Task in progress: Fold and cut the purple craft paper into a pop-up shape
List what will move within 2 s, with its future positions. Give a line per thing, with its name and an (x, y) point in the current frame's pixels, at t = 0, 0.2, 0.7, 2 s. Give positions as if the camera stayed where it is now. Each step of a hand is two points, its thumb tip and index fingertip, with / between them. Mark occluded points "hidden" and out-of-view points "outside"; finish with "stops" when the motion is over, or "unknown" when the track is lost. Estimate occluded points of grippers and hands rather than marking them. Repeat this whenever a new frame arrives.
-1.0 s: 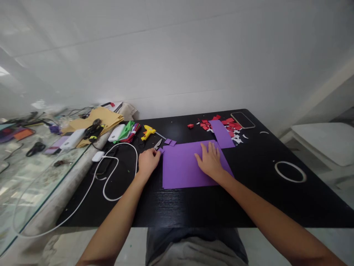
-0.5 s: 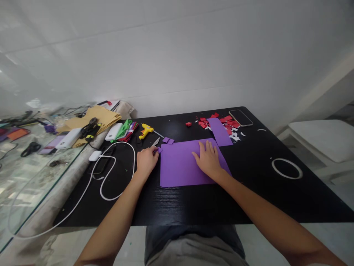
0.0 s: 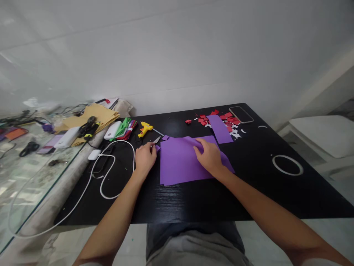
large purple paper sheet: (191, 160) (190, 157) (183, 157) (181, 165)
left hand: (155, 146)/(157, 145) (162, 145)/(159, 140) (159, 144)/(156, 140) (168, 147)/(171, 145)
right hand: (196, 147)/(194, 140) (196, 143)/(197, 137) (200, 143)/(205, 133) (193, 146)/(190, 146)

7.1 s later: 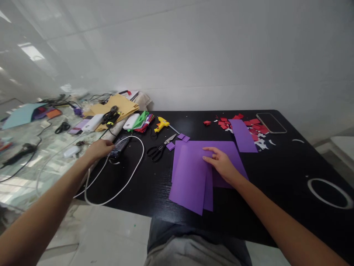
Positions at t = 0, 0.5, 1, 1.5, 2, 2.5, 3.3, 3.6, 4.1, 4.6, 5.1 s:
large purple paper sheet: (191, 177) (192, 177) (192, 177) (192, 178) (192, 177) (194, 178) (195, 181) (195, 181) (194, 182) (195, 181) (198, 181)
white charging cable: (96, 177) (96, 177) (96, 177) (96, 177) (96, 177) (96, 177) (93, 182) (92, 185) (89, 188) (92, 185) (92, 185)
left hand: (116, 148)/(113, 145) (121, 141)/(118, 138) (136, 144)/(139, 142) (181, 144)/(183, 141) (190, 146)/(190, 143) (186, 146)/(189, 144) (141, 150)/(139, 153) (147, 171)/(145, 175) (139, 183)/(137, 185) (178, 152)/(175, 150) (187, 147)/(189, 145)

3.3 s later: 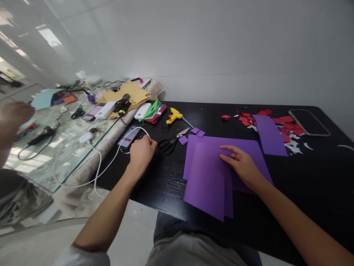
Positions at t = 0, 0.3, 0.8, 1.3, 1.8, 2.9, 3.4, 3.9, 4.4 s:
left hand: (152, 142)/(150, 144) (158, 163)/(155, 167) (149, 175)/(147, 177) (191, 147)/(189, 145) (202, 143)/(204, 140) (192, 145)/(193, 147) (210, 146)/(207, 142) (211, 150)/(203, 140) (212, 151)/(205, 139)
right hand: (220, 155)/(218, 149) (220, 156)/(219, 149) (220, 155)/(218, 148) (220, 155)/(219, 148) (222, 154)/(222, 151) (222, 153)/(221, 151) (227, 150)/(225, 146) (226, 149)/(223, 146) (229, 148)/(223, 145)

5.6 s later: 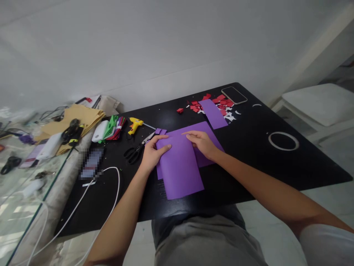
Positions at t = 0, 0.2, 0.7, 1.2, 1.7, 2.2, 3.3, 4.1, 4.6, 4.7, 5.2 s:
large purple paper sheet: (179, 166) (179, 166) (181, 166) (181, 166) (186, 165) (170, 132) (172, 133) (181, 125) (185, 118) (185, 118) (171, 119)
left hand: (171, 146)/(168, 138) (171, 145)/(168, 138) (170, 144)/(168, 139) (170, 144)/(168, 139) (168, 137)/(167, 134) (159, 108)/(164, 101) (159, 113)/(164, 104) (157, 117)/(151, 103) (145, 100)/(144, 102) (143, 100)/(143, 104) (127, 96)/(133, 100)

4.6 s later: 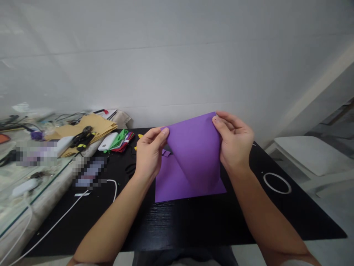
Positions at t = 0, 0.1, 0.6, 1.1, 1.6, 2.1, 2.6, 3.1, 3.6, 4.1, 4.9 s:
large purple paper sheet: (196, 148) (196, 148) (185, 146) (187, 147) (178, 151) (182, 191) (187, 146) (185, 164) (182, 152) (182, 162) (182, 160)
left hand: (169, 129)/(166, 129) (168, 129)/(165, 131) (158, 125)/(159, 126) (169, 129)/(169, 127) (163, 126)/(164, 135) (191, 152)/(189, 162) (167, 141)/(160, 145) (180, 148)/(177, 149) (172, 133)/(167, 129) (182, 143)/(180, 136) (182, 142)/(181, 135)
right hand: (211, 119)/(216, 112) (211, 119)/(216, 112) (206, 121)/(209, 115) (205, 122)/(209, 116) (199, 124)/(202, 117) (181, 147)/(182, 149) (211, 118)/(211, 123) (180, 154)/(178, 134) (189, 145)/(193, 130) (191, 137)/(185, 132) (191, 137)/(185, 134)

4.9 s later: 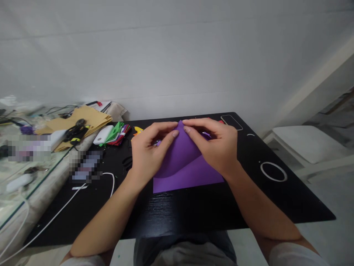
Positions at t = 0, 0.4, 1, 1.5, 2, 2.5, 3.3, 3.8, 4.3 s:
large purple paper sheet: (178, 151) (177, 153) (171, 143) (168, 142) (170, 143) (185, 196) (182, 179) (179, 178) (179, 177)
left hand: (177, 132)/(177, 125) (179, 131)/(175, 128) (151, 114)/(149, 117) (146, 113)/(145, 116) (145, 113)/(142, 114) (184, 146)/(179, 150) (166, 149)/(159, 157) (168, 167)/(169, 161) (175, 176)/(176, 162)
right hand: (187, 126)/(180, 123) (183, 129)/(178, 127) (189, 124)/(191, 117) (191, 118)/(193, 114) (190, 118)/(193, 118) (175, 155)/(179, 153) (192, 162)/(196, 165) (189, 169)/(184, 164) (178, 177)/(174, 169)

